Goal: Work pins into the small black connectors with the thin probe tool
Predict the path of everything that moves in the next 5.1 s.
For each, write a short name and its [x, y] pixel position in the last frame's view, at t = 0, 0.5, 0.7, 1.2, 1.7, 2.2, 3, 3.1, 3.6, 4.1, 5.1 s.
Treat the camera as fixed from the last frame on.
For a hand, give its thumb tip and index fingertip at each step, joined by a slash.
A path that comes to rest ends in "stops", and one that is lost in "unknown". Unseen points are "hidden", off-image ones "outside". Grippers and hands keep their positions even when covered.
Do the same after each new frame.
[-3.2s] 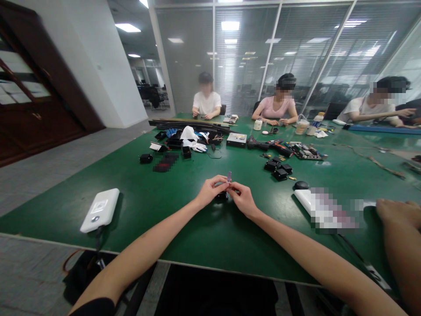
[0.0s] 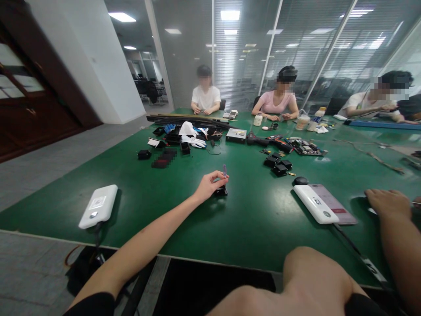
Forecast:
thin purple probe tool: [225, 174] [224, 173] [223, 172] [215, 174] stops
left hand: [228, 181]/[224, 181] [226, 178]/[226, 178] [225, 178]/[225, 177] [218, 179]/[218, 178] [217, 181]/[216, 180] [218, 182]/[217, 182] [217, 180]/[214, 181] [217, 181]/[214, 181] [218, 181]/[218, 182] [220, 183]/[213, 182] [219, 182]/[213, 184]

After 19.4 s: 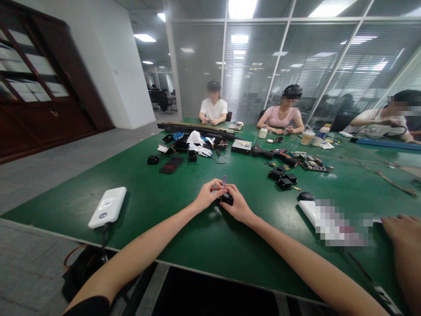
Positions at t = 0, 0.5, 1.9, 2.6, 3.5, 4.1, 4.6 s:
left hand: [226, 190]/[221, 191] [226, 191]/[220, 190] [227, 193]/[227, 191] [229, 194]/[222, 193] [230, 194]/[223, 192] [224, 187]/[225, 186] [226, 204]/[228, 187]
right hand: [223, 202]/[220, 189] [222, 201]/[222, 189] [224, 203]/[222, 187] [224, 202]/[221, 187] [227, 200]/[226, 195] [228, 197]/[227, 198] [229, 196]/[228, 197]

